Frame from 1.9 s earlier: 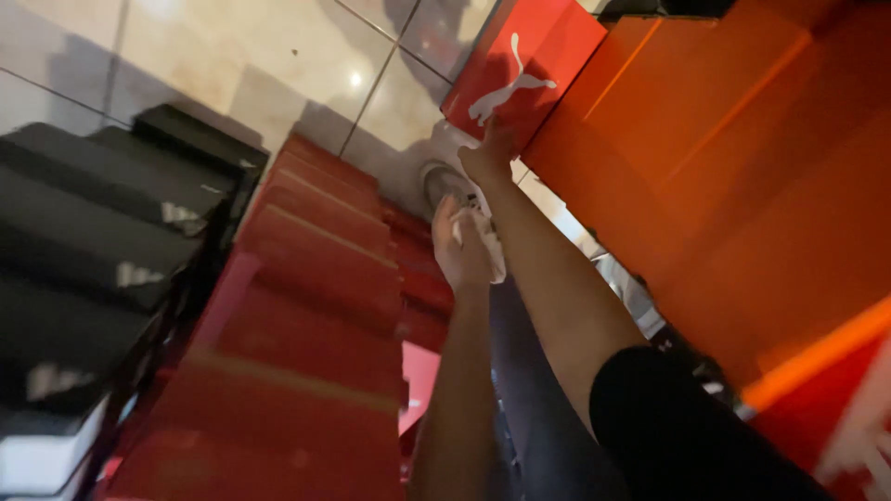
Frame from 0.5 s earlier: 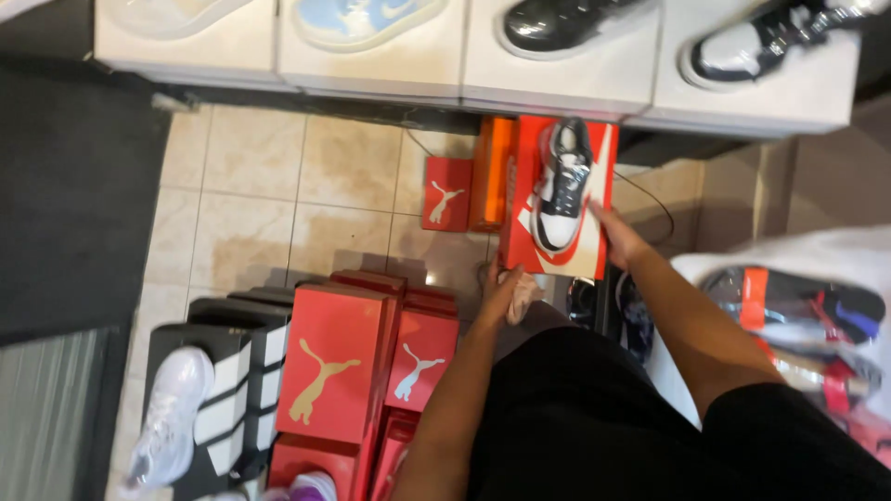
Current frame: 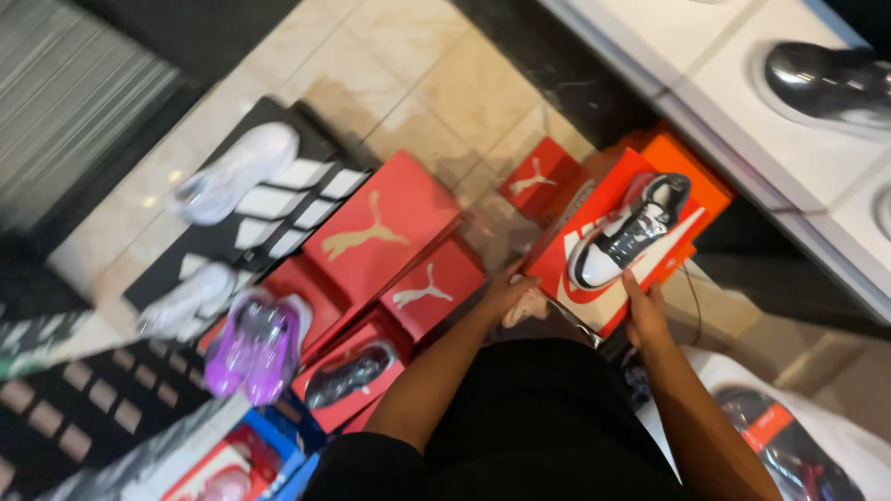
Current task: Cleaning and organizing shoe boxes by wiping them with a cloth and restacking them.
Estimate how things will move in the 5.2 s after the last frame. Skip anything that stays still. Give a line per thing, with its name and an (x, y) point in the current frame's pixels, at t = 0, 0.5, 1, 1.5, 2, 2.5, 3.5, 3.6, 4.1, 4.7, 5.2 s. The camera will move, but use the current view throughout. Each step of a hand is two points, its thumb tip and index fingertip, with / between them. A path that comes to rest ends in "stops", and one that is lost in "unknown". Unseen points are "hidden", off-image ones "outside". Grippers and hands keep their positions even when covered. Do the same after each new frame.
pale wiping cloth: (525, 305) (424, 353) (437, 396) (460, 446) (469, 489) outside (423, 358) (436, 315) (462, 261) (467, 279) (384, 194)
red Nike shoe box: (613, 244) (451, 227) (337, 301) (348, 381) (412, 393) (410, 422) (380, 416) stops
black and white Nike sneaker: (629, 231) (444, 216) (317, 314) (331, 400) (400, 412) (404, 439) (385, 447) stops
black plastic-wrapped Puma shoe: hidden (399, 430) (399, 430) (399, 430) (397, 433) outside (405, 477) stops
red Puma box with white logo: (432, 289) (432, 289) (432, 289) (432, 289) (432, 289) (432, 289) (432, 289) (432, 289) (443, 287) (413, 327) (364, 228)
left hand: (548, 279)/(533, 258) (422, 328)/(399, 306) (409, 390)/(387, 390) (423, 467)/(421, 447) (412, 406)/(420, 430) outside (402, 376)/(405, 359) (412, 339)/(410, 333) (430, 301)/(422, 321) (373, 347)/(340, 366) (326, 255)/(309, 261)
right hand: (628, 270)/(637, 269) (486, 245)/(494, 233) (387, 293)/(363, 262) (382, 366)/(352, 348) (421, 374)/(393, 361) (417, 401)/(391, 386) (441, 366)/(413, 348) (448, 309)/(437, 296) (445, 258)/(452, 261) (450, 288)/(461, 284) (394, 214)/(366, 161)

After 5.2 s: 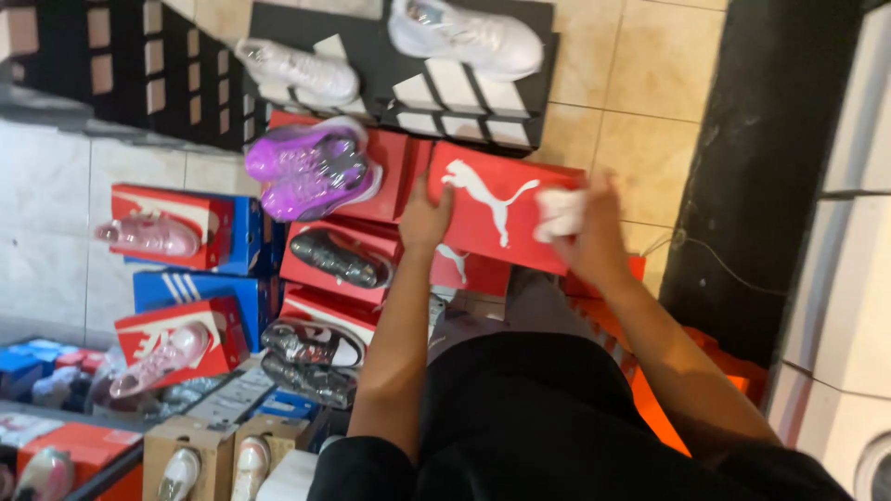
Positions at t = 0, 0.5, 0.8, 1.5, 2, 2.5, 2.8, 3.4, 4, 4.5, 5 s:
pale wiping cloth: (558, 214) (538, 186) (481, 191) (549, 173) (550, 193) (558, 221) (578, 190) (636, 259) (484, 255) (456, 251) (410, 219)
left hand: (449, 188)/(429, 173) (434, 191)/(430, 181) (434, 197)/(428, 187) (438, 190)/(428, 188) (438, 189)/(429, 186) (438, 186)/(427, 178) (439, 184)/(429, 177) (450, 185)/(441, 167) (450, 185)/(438, 167) (441, 185)/(429, 168) (430, 238)/(408, 212)
right hand: (544, 234)/(579, 179) (507, 217)/(503, 201) (462, 234)/(449, 203) (544, 184)/(537, 162) (537, 235)/(519, 210) (536, 246)/(530, 218) (568, 192)/(595, 181) (674, 245)/(681, 236) (491, 244)/(492, 243) (460, 260)/(457, 257) (514, 226)/(531, 206)

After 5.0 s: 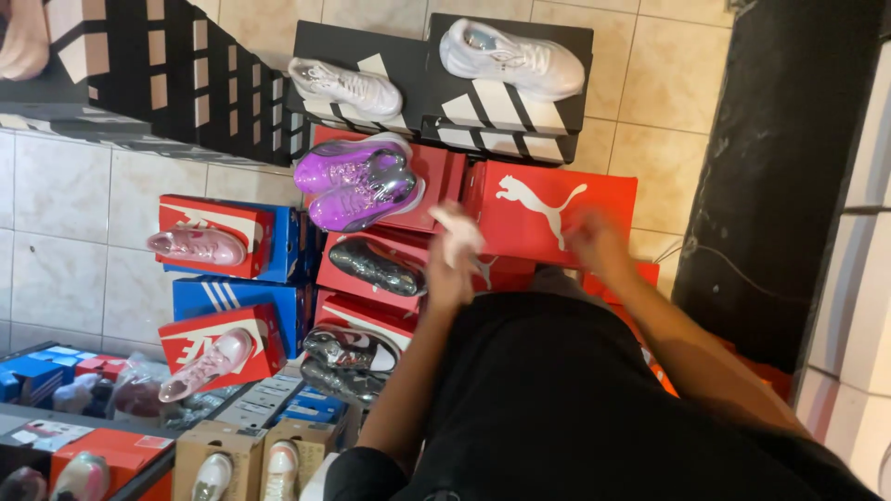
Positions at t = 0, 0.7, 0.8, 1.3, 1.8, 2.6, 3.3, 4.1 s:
pale wiping cloth: (458, 234) (462, 231) (466, 226) (470, 160) (595, 114) (581, 114) (626, 118) (442, 283)
red Puma box with white logo: (554, 213) (558, 219) (562, 218) (565, 203) (564, 182) (549, 182) (554, 181) (548, 221)
left hand: (477, 252)/(455, 227) (473, 219)/(462, 220) (475, 213)/(465, 217) (506, 180)/(475, 163) (604, 147)/(611, 121) (600, 143)/(601, 121) (620, 145)/(633, 118) (461, 228)/(442, 216)
right hand: (558, 242)/(574, 223) (588, 218)/(638, 186) (599, 213)/(635, 186) (678, 140)/(660, 126) (649, 145)/(663, 119) (630, 182)/(640, 126) (636, 184)/(641, 128) (585, 228)/(609, 213)

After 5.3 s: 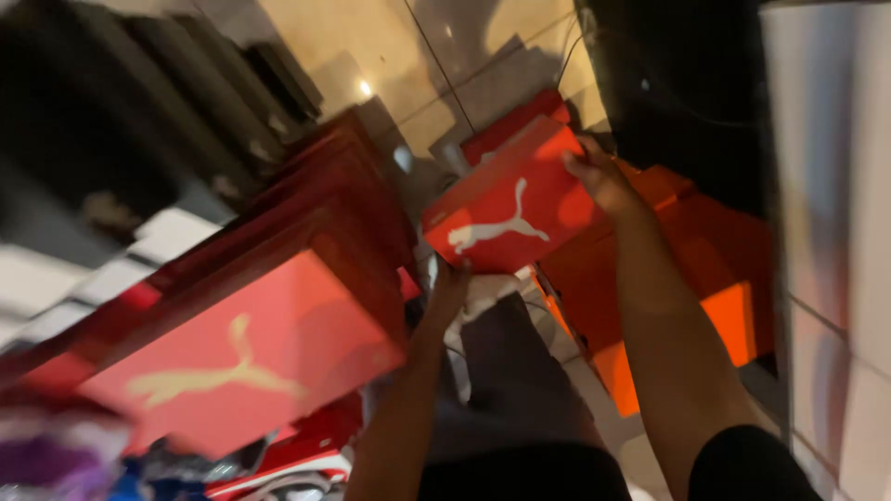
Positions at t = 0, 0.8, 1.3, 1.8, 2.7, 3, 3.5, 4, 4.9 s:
pale wiping cloth: hidden (520, 221) (513, 208) (548, 196) (316, 475) (347, 418) (385, 346) outside outside
red Puma box with white logo: (512, 209) (542, 162) (538, 154) (527, 174) stops
red Puma box with white logo: outside outside outside outside outside (234, 379) (221, 415) outside outside
left hand: (476, 257)/(453, 245) (502, 201)/(487, 195) (497, 190)/(475, 182) (509, 219)/(507, 199) (304, 400)/(315, 389) (323, 303)/(312, 306) (347, 321)/(329, 327) outside outside/(79, 475)
right hand: (558, 151)/(566, 140) (581, 111)/(586, 108) (583, 106)/(597, 90) (545, 149)/(540, 146) (328, 472)/(309, 464) (419, 313)/(427, 296) (372, 341)/(385, 341) outside outside

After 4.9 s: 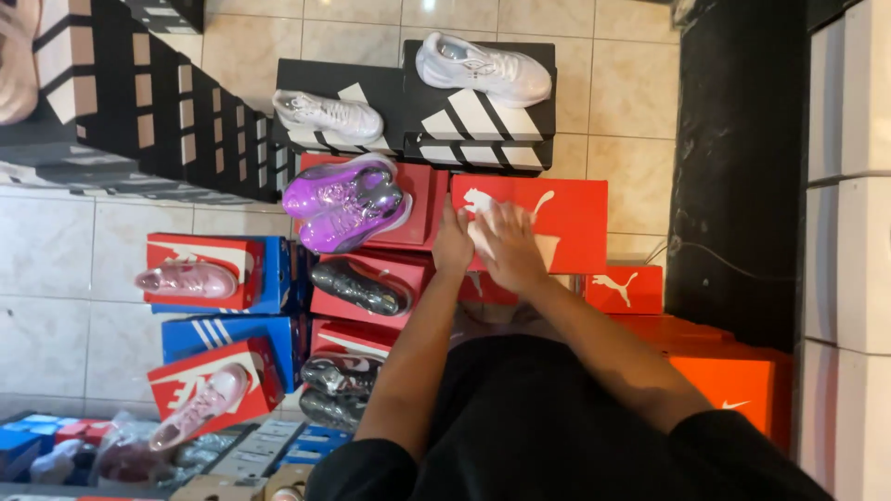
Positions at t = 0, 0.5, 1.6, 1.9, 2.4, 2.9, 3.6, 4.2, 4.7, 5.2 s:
pale wiping cloth: (498, 237) (505, 221) (479, 199) (568, 190) (538, 224) (568, 223) (594, 215) (573, 273) (558, 259) (481, 328)
right hand: (487, 245)/(485, 217) (484, 229)/(478, 194) (450, 177)/(465, 172) (548, 163)/(565, 166) (520, 240)/(508, 215) (541, 249)/(530, 214) (587, 196)/(610, 171) (618, 259)/(584, 246) (564, 243)/(541, 242) (487, 306)/(481, 310)

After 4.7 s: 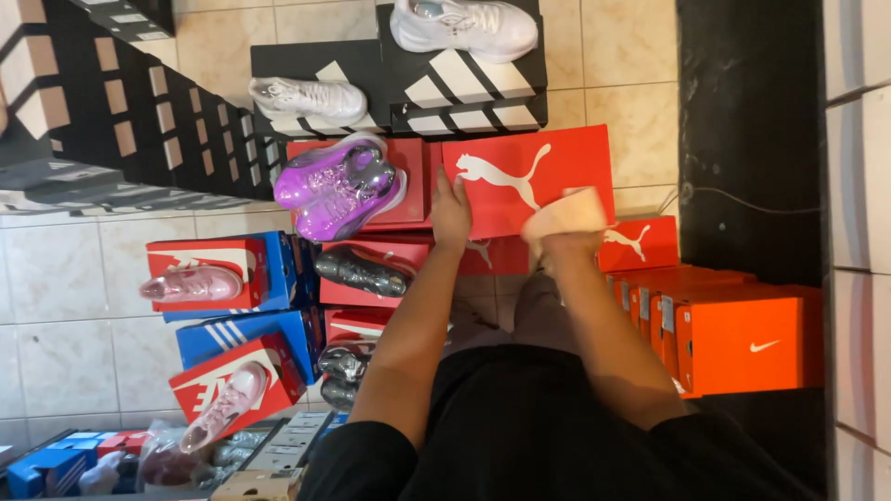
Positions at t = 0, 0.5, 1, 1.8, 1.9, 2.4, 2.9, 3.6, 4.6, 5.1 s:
pale wiping cloth: (565, 218) (493, 299) (426, 223) (465, 139) (541, 136) (574, 120) (542, 140) (589, 151) (618, 204) (617, 119)
red Puma box with white logo: (526, 182) (533, 184) (538, 186) (547, 181) (550, 178) (551, 182) (547, 184) (538, 185) (533, 194) (549, 153)
left hand: (458, 177)/(442, 166) (462, 190)/(440, 165) (432, 213)/(412, 210) (485, 159)/(464, 149) (531, 149)/(519, 144) (491, 176)/(458, 156) (510, 177)/(454, 160) (512, 173)/(455, 157) (478, 194)/(448, 167) (436, 57)/(435, 64)
right hand: (570, 201)/(545, 203) (497, 276)/(491, 281) (572, 204)/(602, 149) (555, 188)/(567, 132) (549, 169)/(559, 112) (568, 159)/(552, 136) (520, 148)/(512, 133) (575, 151)/(578, 129) (626, 178)/(624, 176) (605, 130)/(630, 92)

